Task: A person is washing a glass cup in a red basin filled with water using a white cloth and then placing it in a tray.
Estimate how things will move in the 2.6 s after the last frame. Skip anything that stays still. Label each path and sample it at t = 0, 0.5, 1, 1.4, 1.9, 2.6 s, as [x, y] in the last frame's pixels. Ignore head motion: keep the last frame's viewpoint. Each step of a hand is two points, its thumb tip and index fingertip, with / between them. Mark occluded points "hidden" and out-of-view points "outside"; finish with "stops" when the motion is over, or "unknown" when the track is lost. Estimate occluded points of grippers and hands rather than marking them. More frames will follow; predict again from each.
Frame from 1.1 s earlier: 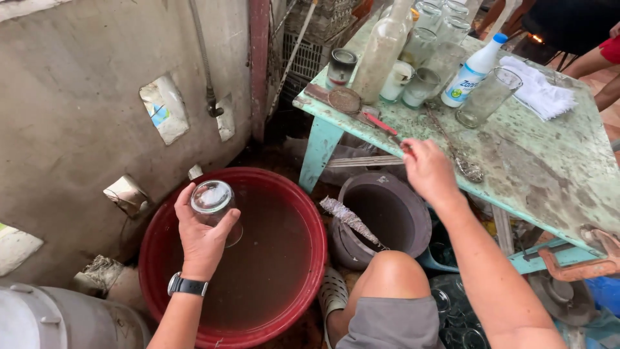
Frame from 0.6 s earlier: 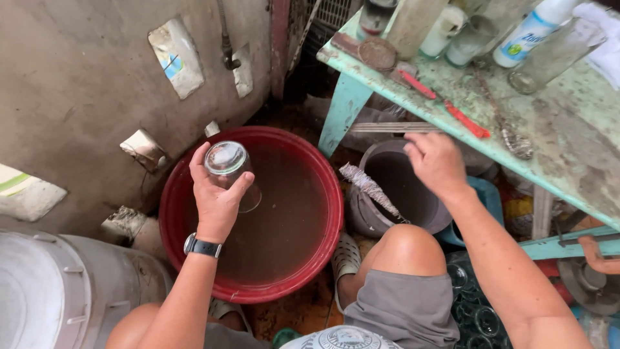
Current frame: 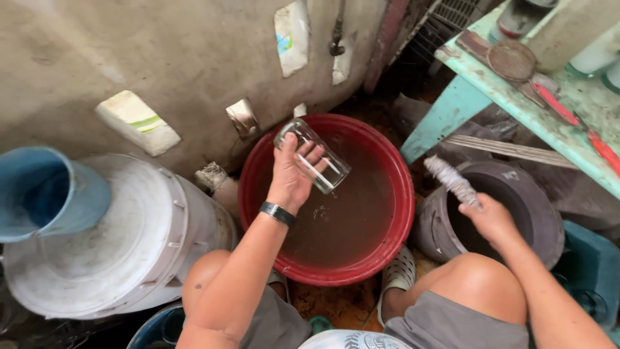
clear glass cup: [313, 155] [323, 151] [343, 165] [344, 174] [348, 178] [354, 184]
white cloth-wrapped scrubbing stick: [455, 183] [385, 144] [364, 172] [380, 170] stops
left hand: [292, 133]/[293, 138] [339, 172]/[314, 130] [350, 193]/[339, 147] [354, 199]/[347, 155] [355, 201]/[348, 157] [360, 206]/[353, 162]
right hand: [463, 207]/[466, 201] [402, 163]/[402, 141] [373, 179]/[374, 160] [403, 174]/[400, 161] [397, 174]/[393, 160] [395, 172]/[393, 155]

